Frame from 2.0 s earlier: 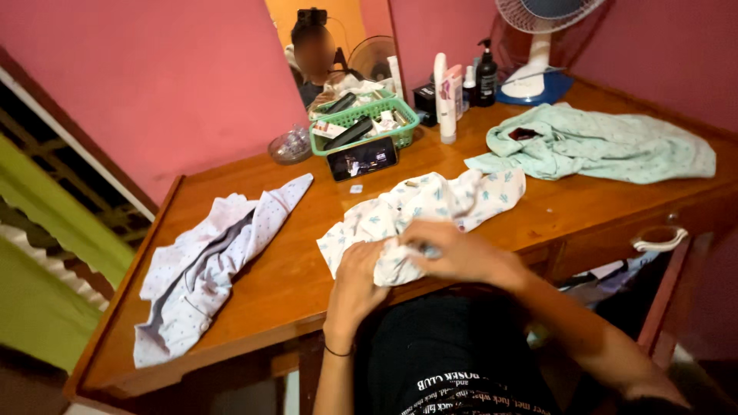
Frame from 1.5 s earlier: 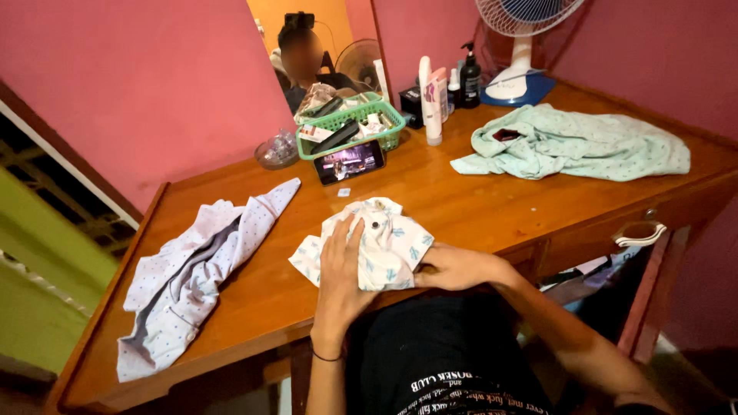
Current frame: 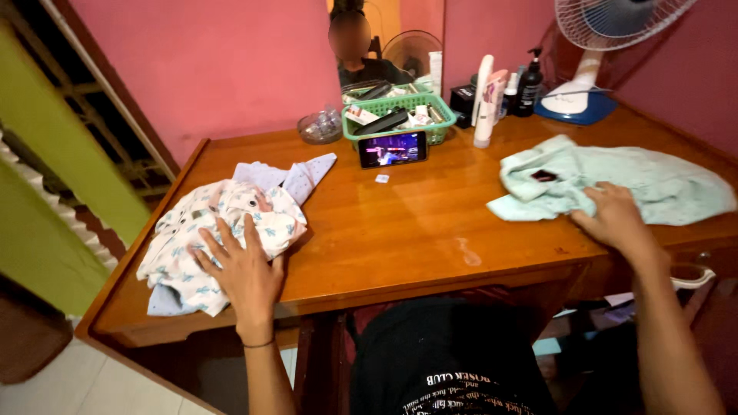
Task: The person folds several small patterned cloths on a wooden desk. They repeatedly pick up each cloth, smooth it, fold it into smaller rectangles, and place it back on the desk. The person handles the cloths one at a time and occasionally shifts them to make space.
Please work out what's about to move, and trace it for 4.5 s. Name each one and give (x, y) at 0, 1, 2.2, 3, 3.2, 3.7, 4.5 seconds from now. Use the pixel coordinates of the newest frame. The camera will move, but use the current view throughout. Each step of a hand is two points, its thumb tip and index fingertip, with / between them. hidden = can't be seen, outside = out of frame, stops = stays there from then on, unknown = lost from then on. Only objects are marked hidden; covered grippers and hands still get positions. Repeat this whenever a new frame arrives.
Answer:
white cactus-print shirt: (219, 240) (224, 222) stops
mint green dotted shirt: (611, 182) (415, 230) (214, 217) (446, 227) (444, 229) (397, 221) (535, 169)
left hand: (282, 254)/(247, 215) (408, 278)/(395, 258) (266, 219)/(230, 203) (459, 228)/(468, 214) (439, 218)/(418, 185) (326, 243)/(317, 228) (339, 250)/(324, 237)
right hand: (572, 213)/(583, 187) (483, 237)/(483, 227) (480, 235)/(481, 222) (487, 249)/(493, 202) (474, 275)/(496, 204) (382, 263)/(353, 234) (574, 190)/(560, 163)

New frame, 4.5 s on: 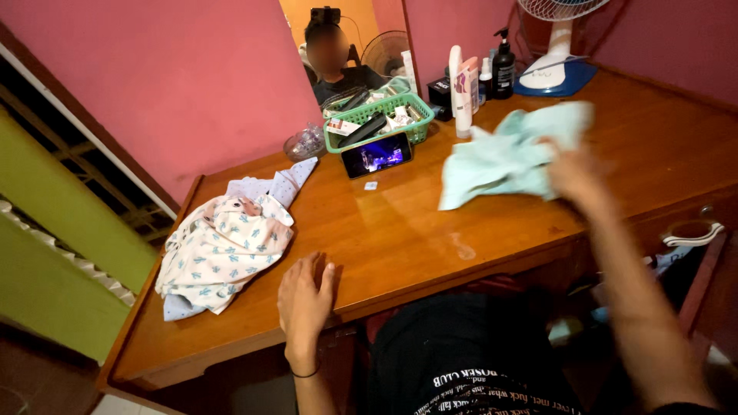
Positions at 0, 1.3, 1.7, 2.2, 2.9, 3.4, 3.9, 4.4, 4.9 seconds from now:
white cactus-print shirt: (223, 250) (223, 250) (213, 244) (434, 237) (559, 151) (559, 141) (577, 147) stops
mint green dotted shirt: (515, 156) (716, 85) stops
lavender dotted shirt: (271, 188) (271, 188) (271, 188) (271, 188) (239, 229) (236, 236) (320, 260) (394, 249) (574, 44)
left hand: (331, 265)/(316, 254) (276, 269)/(233, 248) (224, 256)/(217, 252) (455, 278)/(458, 256) (269, 261)/(225, 243) (264, 269)/(234, 259) (374, 302)/(364, 288) (405, 317)/(401, 286) (339, 275)/(332, 249)
right hand: (557, 170)/(540, 146) (525, 210)/(529, 183) (528, 210)/(532, 184) (463, 289)/(466, 206) (489, 192)/(500, 157) (516, 199)/(527, 162) (496, 222)/(516, 172) (424, 269)/(401, 251) (561, 104)/(573, 82)

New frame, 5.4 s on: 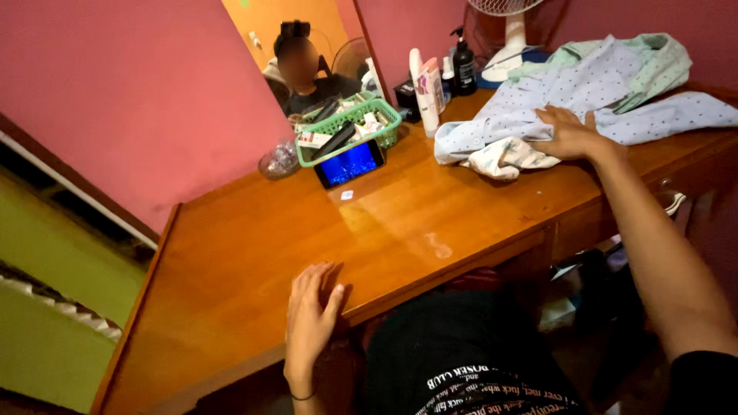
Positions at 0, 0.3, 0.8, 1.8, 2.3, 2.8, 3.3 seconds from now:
white cactus-print shirt: (507, 158) (507, 158) (507, 158) (507, 158) (507, 158) (507, 158) (502, 139)
lavender dotted shirt: (571, 101) (570, 102) (406, 183) (327, 267) (223, 304) (276, 286) (214, 269)
left hand: (341, 287)/(330, 265) (346, 291)/(331, 269) (337, 284)/(288, 255) (358, 298)/(337, 276) (173, 336)/(140, 343) (275, 314)/(256, 296) (233, 292)/(203, 286)
right hand: (527, 150)/(536, 110) (535, 129)/(542, 110) (403, 222)/(390, 193) (412, 232)/(402, 207) (447, 226)/(445, 208) (453, 222)/(449, 206) (509, 183)/(510, 147)

